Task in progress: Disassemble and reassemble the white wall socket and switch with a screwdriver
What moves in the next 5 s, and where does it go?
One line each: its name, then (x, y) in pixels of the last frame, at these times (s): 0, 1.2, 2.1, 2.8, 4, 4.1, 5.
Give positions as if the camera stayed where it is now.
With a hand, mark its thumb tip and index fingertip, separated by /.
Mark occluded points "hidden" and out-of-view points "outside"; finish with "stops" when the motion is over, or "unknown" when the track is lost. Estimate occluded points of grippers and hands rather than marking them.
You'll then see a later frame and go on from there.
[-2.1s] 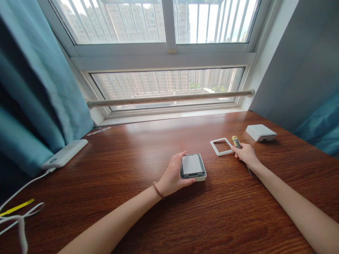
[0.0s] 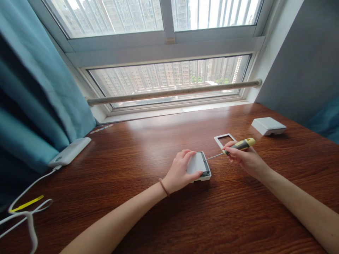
yellow and black screwdriver: (234, 147) (227, 149) (224, 155) (224, 156) (218, 177) (215, 179) (236, 139)
white switch rocker cover: (200, 162) (200, 162) (200, 162) (200, 162) (196, 166) (197, 166) (226, 142)
left hand: (202, 174)/(198, 155) (203, 174)/(197, 155) (203, 174)/(197, 155) (203, 174)/(197, 155) (205, 183)/(195, 156) (205, 183)/(195, 155) (199, 172)/(193, 152)
right hand: (226, 149)/(226, 149) (229, 151)/(230, 146) (227, 155)/(226, 157) (224, 156)/(227, 159) (210, 183)/(203, 176) (209, 185)/(202, 178) (234, 144)/(236, 144)

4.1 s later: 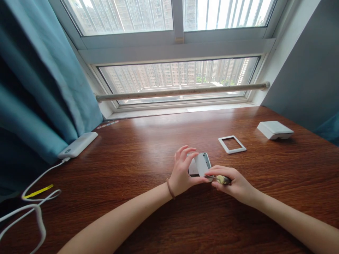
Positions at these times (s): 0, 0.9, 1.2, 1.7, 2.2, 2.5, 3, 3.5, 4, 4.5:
yellow and black screwdriver: (220, 179) (241, 141) (241, 139) (225, 160) (224, 159) (223, 162) (222, 162) (223, 162) (220, 163) (232, 159)
white switch rocker cover: (202, 165) (232, 143) stops
left hand: (209, 183)/(200, 155) (203, 172)/(198, 152) (201, 174)/(197, 152) (196, 177)/(196, 156) (196, 175)/(196, 155) (197, 174)/(195, 155) (199, 177)/(198, 156) (198, 177)/(198, 157) (198, 176)/(197, 156) (204, 180)/(195, 156)
right hand: (213, 185)/(206, 177) (239, 146)/(240, 147) (237, 144)/(238, 144) (232, 163)/(223, 157) (233, 163)/(224, 156) (229, 165)/(222, 161) (232, 162)/(220, 158) (236, 161)/(223, 158) (229, 166)/(219, 162) (222, 167)/(225, 173)

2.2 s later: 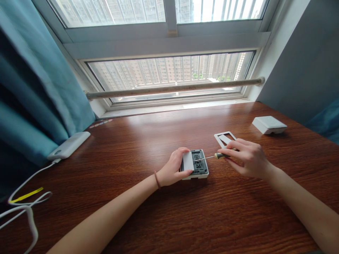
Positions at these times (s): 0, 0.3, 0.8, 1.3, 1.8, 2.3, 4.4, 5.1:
yellow and black screwdriver: (219, 155) (218, 158) (217, 158) (218, 158) (215, 159) (226, 155) (249, 124) (217, 131)
white switch rocker cover: (188, 162) (188, 162) (188, 162) (188, 162) (188, 162) (190, 165) (232, 138) hidden
left hand: (192, 171)/(191, 152) (192, 171)/(190, 152) (194, 174)/(193, 153) (194, 174)/(193, 154) (194, 173)/(192, 153) (199, 176)/(190, 153) (201, 179)/(196, 157) (196, 190)/(206, 168)
right hand: (228, 158)/(219, 152) (224, 161)/(218, 157) (227, 158)/(215, 154) (230, 157)/(218, 154) (224, 161)/(214, 158) (217, 163)/(220, 169) (246, 129)/(244, 129) (221, 118)/(221, 117)

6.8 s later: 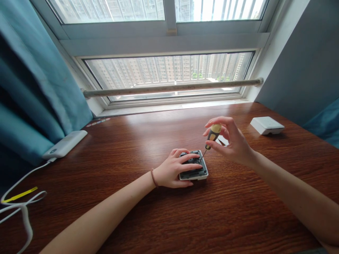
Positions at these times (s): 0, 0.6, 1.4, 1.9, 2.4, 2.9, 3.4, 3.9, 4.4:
right hand: (208, 145)/(210, 125) (209, 143)/(210, 130) (209, 139)/(214, 125) (210, 141)/(211, 126) (215, 139)/(207, 127) (213, 140)/(208, 125) (214, 135)/(218, 121) (210, 136)/(216, 121) (211, 134)/(220, 119)

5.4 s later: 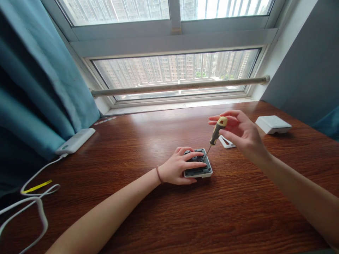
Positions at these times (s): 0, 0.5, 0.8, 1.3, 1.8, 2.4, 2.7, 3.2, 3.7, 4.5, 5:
yellow and black screwdriver: (215, 137) (215, 137) (214, 135) (214, 135) (215, 135) (215, 134) (234, 135) (233, 183) (230, 184) stops
small dark screw: hidden hidden hidden hidden hidden hidden hidden hidden hidden (205, 155) (162, 146)
right hand: (220, 132)/(222, 118) (215, 134)/(219, 118) (219, 132)/(219, 116) (217, 131)/(220, 112) (218, 132)/(219, 115) (219, 132)/(221, 111) (233, 122)/(234, 112) (206, 168)/(210, 156) (205, 170)/(208, 158) stops

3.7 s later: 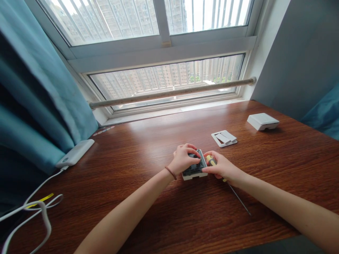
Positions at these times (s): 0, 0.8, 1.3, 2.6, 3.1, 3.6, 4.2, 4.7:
yellow and black screwdriver: (225, 180) (225, 180) (225, 181) (225, 183) (224, 183) (224, 181) (225, 178) (209, 133)
small dark screw: hidden (199, 155) (160, 150) (155, 155) (152, 153) (152, 153) (151, 156) (151, 153)
left hand: (199, 160)/(201, 157) (201, 156)/(201, 156) (161, 148)/(160, 149) (155, 157)/(151, 157) (152, 155)/(150, 158) (153, 156)/(149, 158) (156, 157)/(154, 155) (183, 164)/(182, 158)
right hand: (201, 169)/(204, 158) (201, 169)/(204, 158) (201, 168)/(204, 159) (200, 169)/(203, 160) (200, 169)/(203, 160) (200, 168)/(203, 158) (202, 162)/(208, 154) (215, 109)/(211, 125)

